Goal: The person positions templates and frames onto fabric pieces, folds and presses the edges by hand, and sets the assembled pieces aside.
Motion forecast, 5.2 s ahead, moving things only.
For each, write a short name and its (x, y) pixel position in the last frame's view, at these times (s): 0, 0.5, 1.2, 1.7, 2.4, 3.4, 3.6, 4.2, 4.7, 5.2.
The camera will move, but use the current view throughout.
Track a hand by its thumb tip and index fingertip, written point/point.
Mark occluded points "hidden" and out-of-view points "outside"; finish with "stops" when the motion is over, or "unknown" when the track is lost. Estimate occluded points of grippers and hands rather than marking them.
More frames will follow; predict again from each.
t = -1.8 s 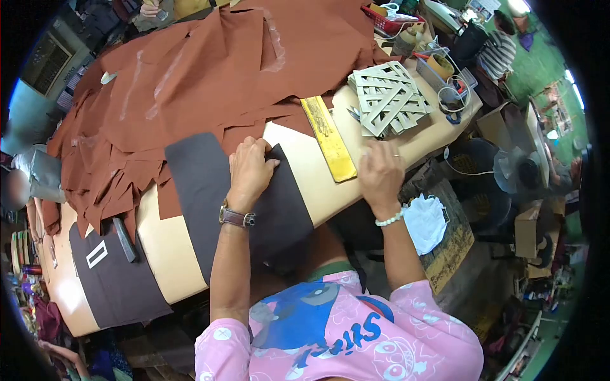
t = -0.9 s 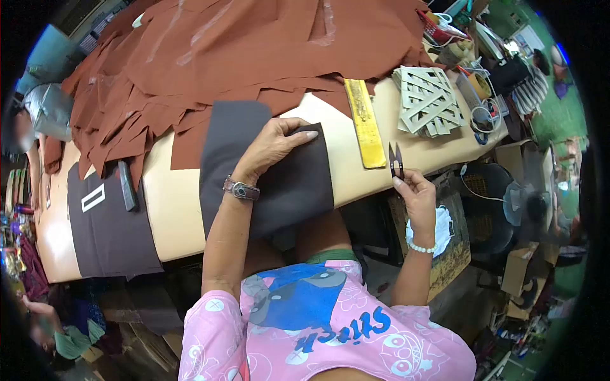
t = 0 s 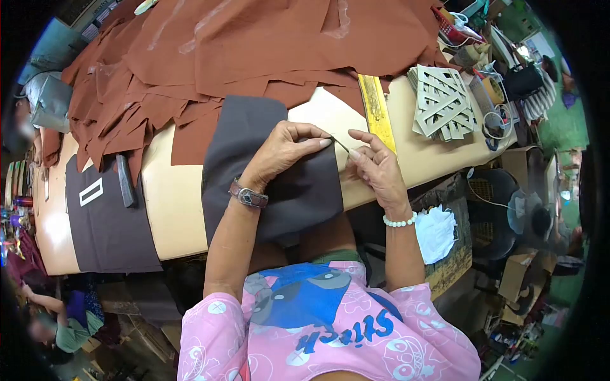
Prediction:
dark gray fabric panel: (270, 173) (270, 175) (278, 177) (300, 176) (279, 148) (227, 195) (248, 193) (252, 189) (267, 183) (267, 182)
black thread snips: (345, 148) (345, 148) (434, 150) (428, 148) stops
left hand: (326, 143)/(330, 143) (326, 143)/(329, 142) (320, 142)/(325, 141) (296, 138)/(284, 98) (235, 192)/(214, 175) (163, 227)/(139, 206) (168, 235)/(156, 214) (202, 210)/(172, 191) (266, 207)/(238, 175) (265, 208)/(238, 177)
right hand: (351, 154)/(349, 136) (350, 154)/(350, 134) (431, 144)/(454, 137) (328, 126)/(344, 98) (271, 173)/(273, 151) (315, 152)/(305, 148) (367, 156)/(352, 130) (378, 154)/(374, 131) (391, 148)/(402, 130) (397, 139)/(414, 120)

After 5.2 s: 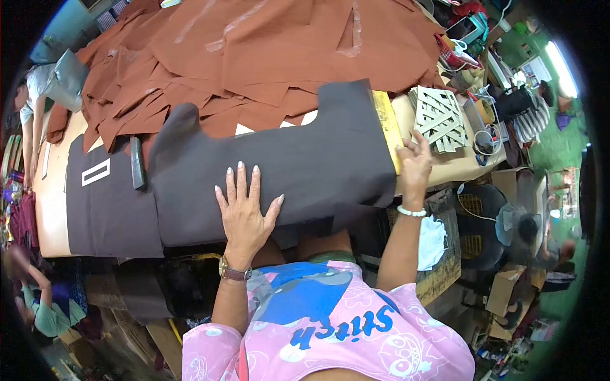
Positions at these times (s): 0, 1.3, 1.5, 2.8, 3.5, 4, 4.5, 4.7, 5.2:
dark gray fabric panel: (281, 176) (275, 182) (288, 192) (289, 198) stops
yellow template strip: (389, 131) (284, 149) (284, 149) (293, 179) stops
left hand: (278, 199)/(256, 168) (242, 199)/(207, 178) (258, 223)/(224, 201) (238, 213)/(218, 194) (227, 190)/(203, 174) (228, 189)/(206, 175) (229, 189)/(208, 175) (228, 188)/(207, 175) (330, 219)/(326, 192)
right hand: (397, 148)/(413, 132) (364, 172)/(381, 145) (378, 185)/(394, 158) (374, 165)/(377, 153) (297, 127)/(298, 113) (389, 291)/(389, 283) (431, 219)/(407, 201) (436, 203)/(404, 186) (397, 186)/(367, 162)

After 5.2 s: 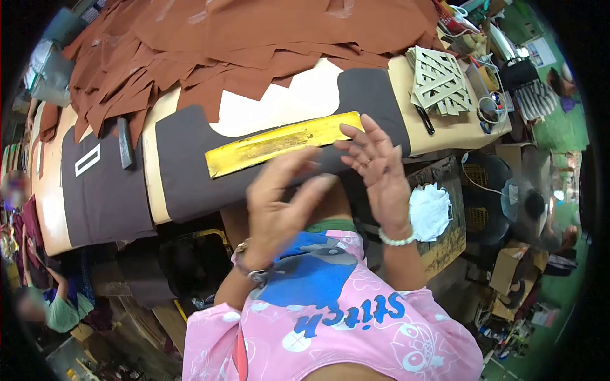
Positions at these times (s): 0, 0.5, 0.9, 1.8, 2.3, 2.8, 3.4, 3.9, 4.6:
left hand: (319, 180)/(314, 150) (272, 187)/(276, 188) (215, 238)/(214, 239) (168, 257)/(206, 250) (198, 193)/(197, 186) (188, 151)/(149, 142) (258, 170)/(194, 138) (269, 166)/(214, 130) (219, 144)/(199, 127)
right hand: (395, 143)/(360, 118) (362, 151)/(328, 129) (380, 150)/(347, 138) (379, 151)/(349, 138) (379, 127)/(378, 115) (375, 91)/(390, 76) (249, 153)/(246, 135) (276, 168)/(275, 147) (430, 166)/(410, 156)

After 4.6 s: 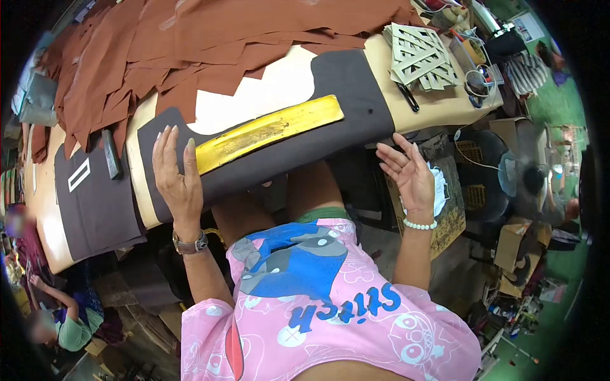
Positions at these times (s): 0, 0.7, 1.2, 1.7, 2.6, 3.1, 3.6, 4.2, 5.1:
dark gray fabric panel: (274, 154) (271, 154) (268, 143) (266, 148) stops
yellow template strip: (269, 131) (269, 131) (269, 131) (269, 131) (252, 127) stops
left hand: (193, 143)/(174, 129) (173, 147)/(147, 145) (157, 137)/(153, 139) (158, 141)/(151, 137) (184, 173)/(169, 160) (187, 174)/(173, 160) (187, 175)/(175, 160) (193, 176)/(186, 163) (195, 177)/(187, 164)
right hand: (416, 143)/(394, 136) (371, 96)/(379, 77) (355, 66)/(364, 48) (356, 67)/(369, 46) (340, 107)/(342, 89) (342, 104)/(343, 88) (341, 104)/(344, 88) (323, 120)/(324, 107) (323, 123)/(323, 108)

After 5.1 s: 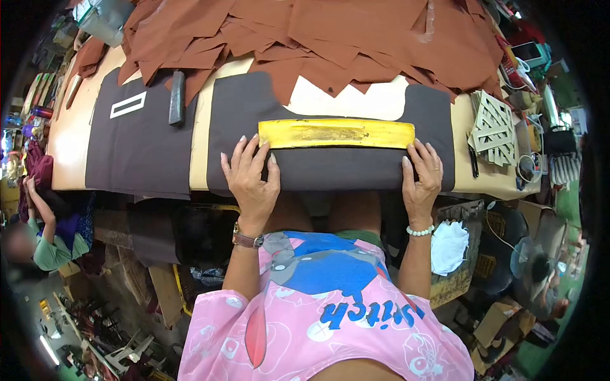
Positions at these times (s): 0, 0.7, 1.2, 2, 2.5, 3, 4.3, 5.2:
cream rectangular frame: hidden hidden hidden hidden hidden hidden (536, 124) (341, 161)
left hand: (269, 160)/(266, 143) (269, 159)/(268, 141) (269, 159)/(268, 141) (272, 161)/(268, 141) (280, 161)/(274, 139) (308, 156)/(297, 136) (309, 147)/(300, 139) (292, 154)/(285, 111)
right hand: (406, 159)/(410, 146) (407, 160)/(412, 146) (407, 160)/(412, 147) (406, 161)/(412, 146) (404, 160)/(410, 146) (417, 146)/(422, 140) (538, 157)/(540, 155) (389, 158)/(395, 145)

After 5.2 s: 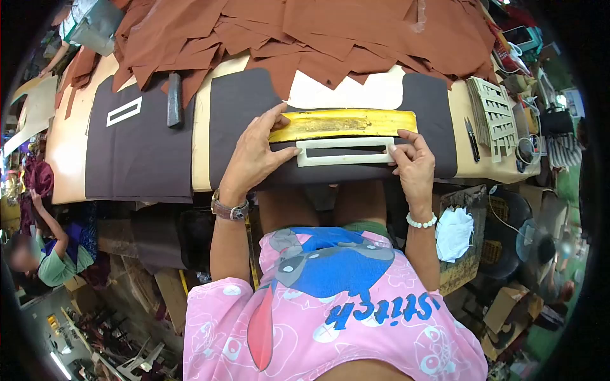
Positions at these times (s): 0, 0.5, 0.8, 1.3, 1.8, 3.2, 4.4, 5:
dark gray fabric panel: (332, 150) (332, 150) (332, 150) (332, 150) (332, 150) (332, 150) (299, 130) (149, 108)
cream rectangular frame: (345, 151) (344, 151) (345, 151) (341, 151) (342, 151) (346, 152) (288, 126) (110, 98)
left hand: (295, 148)/(285, 105) (294, 152)/(287, 106) (296, 152)/(288, 106) (294, 168)/(305, 153) (289, 169)/(304, 152) (278, 176)/(277, 158) (182, 125)/(161, 111) (69, 120)/(52, 108)
right hand: (392, 146)/(397, 134) (394, 148)/(403, 136) (393, 146)/(401, 134) (369, 152)/(365, 138) (367, 161)/(363, 134) (422, 157)/(430, 138) (429, 96)/(433, 99) (185, 59)/(189, 36)

